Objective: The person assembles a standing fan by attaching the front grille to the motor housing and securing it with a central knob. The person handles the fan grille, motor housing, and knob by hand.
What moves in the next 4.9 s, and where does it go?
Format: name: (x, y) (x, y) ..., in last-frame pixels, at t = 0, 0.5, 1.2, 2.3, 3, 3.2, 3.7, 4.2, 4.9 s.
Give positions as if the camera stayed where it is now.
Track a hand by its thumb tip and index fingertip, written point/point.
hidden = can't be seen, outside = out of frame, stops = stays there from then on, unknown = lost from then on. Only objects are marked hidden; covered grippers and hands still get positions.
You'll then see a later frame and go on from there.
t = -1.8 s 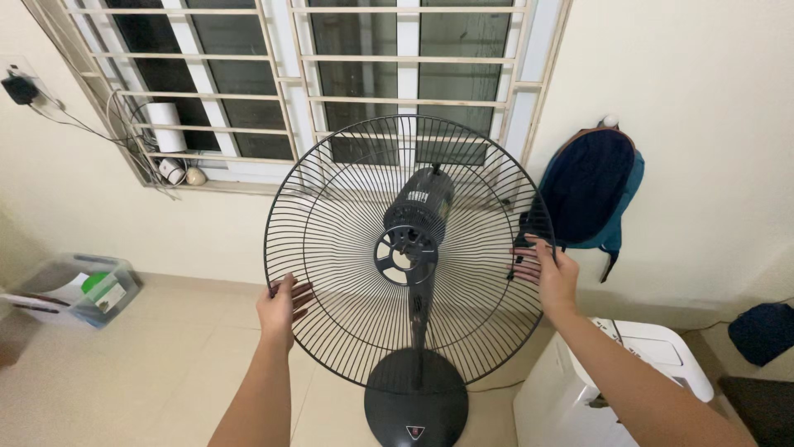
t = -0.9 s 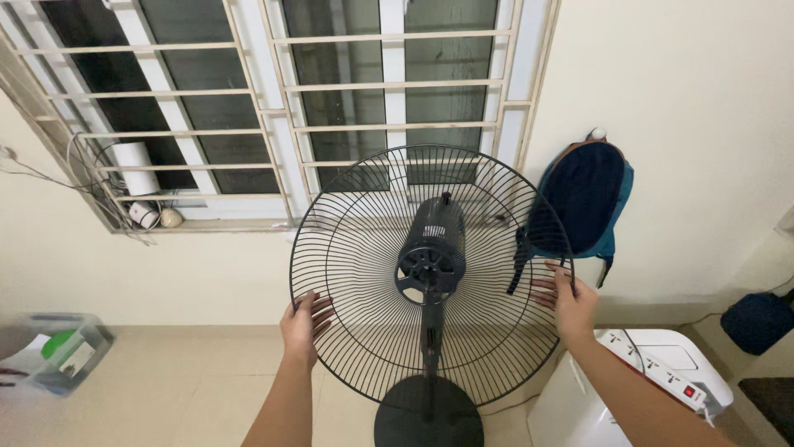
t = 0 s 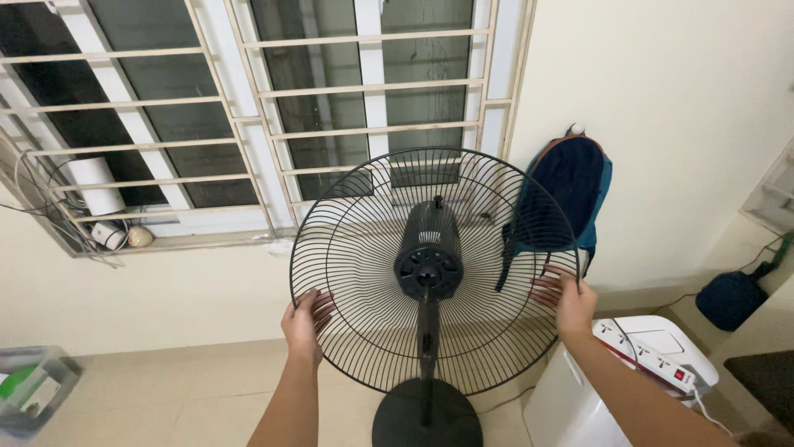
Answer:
left hand: (313, 292)/(318, 292) (315, 280)/(319, 280) (312, 287)/(316, 288) (313, 283)/(317, 284) (319, 264)/(323, 267) (319, 260)/(322, 264) (322, 247)/(325, 252) (316, 257)/(318, 261) (379, 282)/(349, 277)
right hand: (565, 274)/(548, 269) (561, 290)/(540, 288) (556, 274)/(537, 275) (556, 290)/(537, 288) (550, 308)/(530, 302) (546, 307)/(527, 307) (534, 318)/(519, 319) (551, 288)/(546, 278) (549, 253)/(545, 249)

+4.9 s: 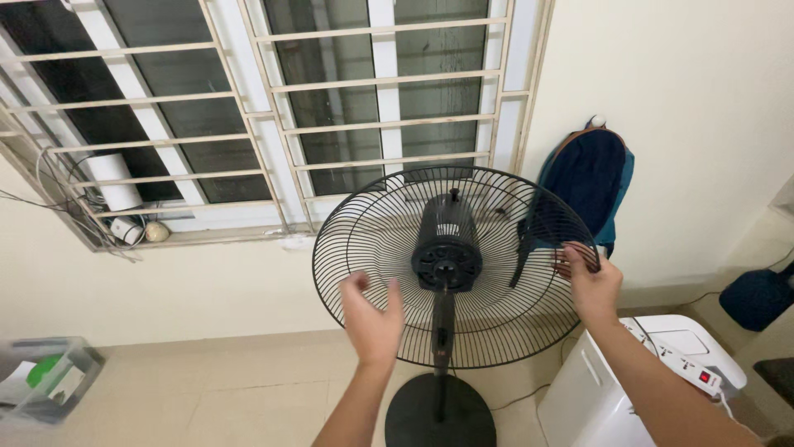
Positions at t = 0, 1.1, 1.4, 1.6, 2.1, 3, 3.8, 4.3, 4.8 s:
left hand: (395, 280)/(364, 275) (463, 265)/(433, 267) (462, 269)/(432, 269) (464, 267)/(432, 269) (463, 267)/(432, 270) (454, 269)/(431, 277) stops
right hand: (571, 251)/(567, 246) (573, 255)/(569, 252) (572, 256)/(568, 257) (570, 255)/(568, 253) (568, 257)/(563, 254) (560, 228)/(557, 224) (542, 205)/(544, 199) stops

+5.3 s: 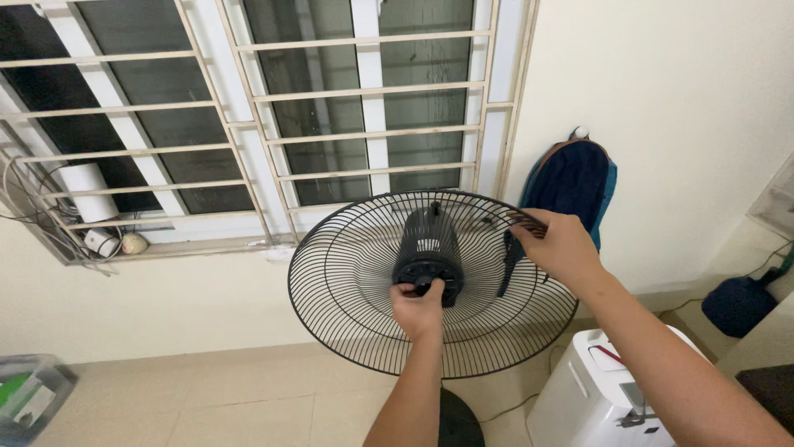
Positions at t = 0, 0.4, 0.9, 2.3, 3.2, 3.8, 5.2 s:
left hand: (441, 280)/(415, 288) (438, 278)/(412, 285) (436, 278)/(412, 287) (443, 283)/(418, 287) (444, 284)/(419, 287) (446, 284)/(420, 288) (312, 250)/(315, 243)
right hand: (516, 230)/(515, 218) (519, 228)/(514, 214) (517, 224)/(514, 211) (544, 251)/(542, 244) (543, 250)/(542, 244) (549, 259)/(547, 253) (541, 272)/(539, 266)

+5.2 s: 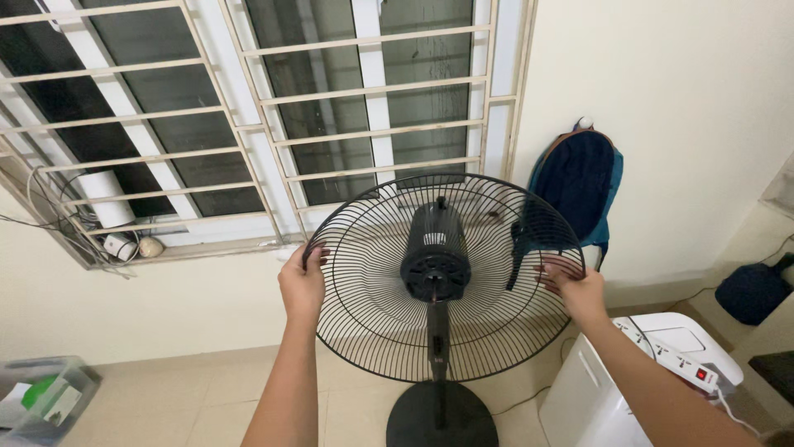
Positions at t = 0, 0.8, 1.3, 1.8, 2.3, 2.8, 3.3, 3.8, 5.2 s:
left hand: (317, 248)/(321, 242) (316, 252)/(321, 247) (325, 238)/(329, 232) (307, 273)/(311, 268) (311, 255)/(316, 251) (307, 250)/(312, 246) (310, 250)/(312, 247) (412, 274)/(383, 278) (454, 273)/(422, 263)
right hand: (550, 269)/(548, 262) (553, 268)/(548, 265) (558, 279)/(551, 273) (541, 244)/(536, 239) (550, 256)/(544, 252) (547, 253)/(542, 247) (546, 243)/(541, 236) (547, 242)/(542, 238) (550, 245)/(547, 240)

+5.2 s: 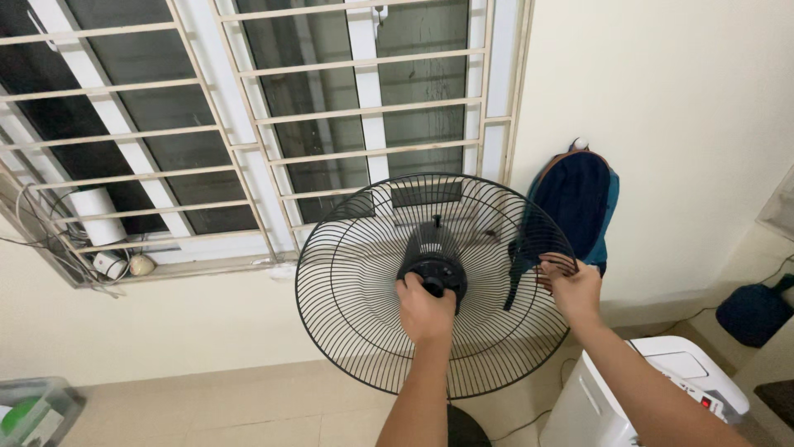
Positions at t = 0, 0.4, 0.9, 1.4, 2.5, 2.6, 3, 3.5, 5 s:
left hand: (451, 293)/(419, 282) (447, 292)/(419, 281) (450, 292)/(419, 280) (447, 288)/(421, 281) (449, 286)/(421, 282) (448, 285)/(416, 283) (446, 283)/(415, 285) (453, 288)/(417, 289) (440, 278)/(420, 295)
right hand: (547, 264)/(543, 259) (544, 264)/(540, 258) (545, 264)/(541, 259) (545, 261)/(542, 256) (543, 261)/(542, 256) (545, 262)/(543, 256) (544, 262)/(586, 235) (457, 292)/(434, 315) (447, 285)/(441, 291)

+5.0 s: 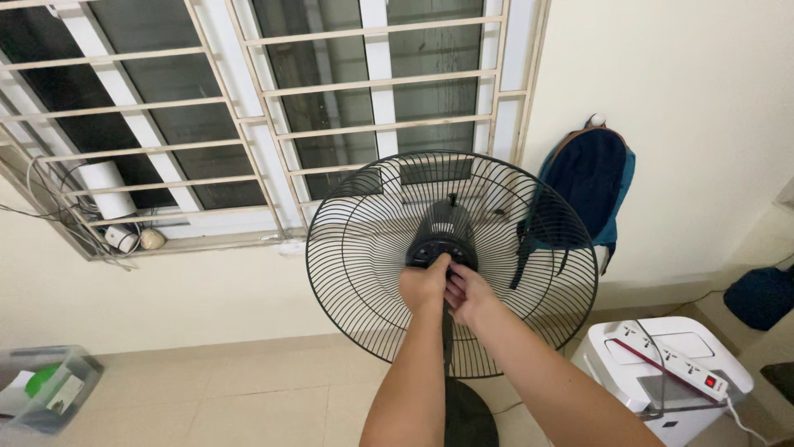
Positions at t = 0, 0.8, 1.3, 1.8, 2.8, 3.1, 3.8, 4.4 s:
left hand: (447, 256)/(426, 273) (445, 255)/(423, 270) (398, 256)/(382, 273) (318, 251)/(282, 249) (306, 249)/(286, 241) (304, 248)/(279, 233) (345, 259)/(350, 237) (598, 298)/(595, 288)
right hand: (454, 264)/(447, 269) (454, 261)/(450, 266) (478, 275)/(472, 275) (587, 262)/(586, 259) (612, 257)/(608, 237) (640, 270)/(638, 251) outside/(752, 313) outside

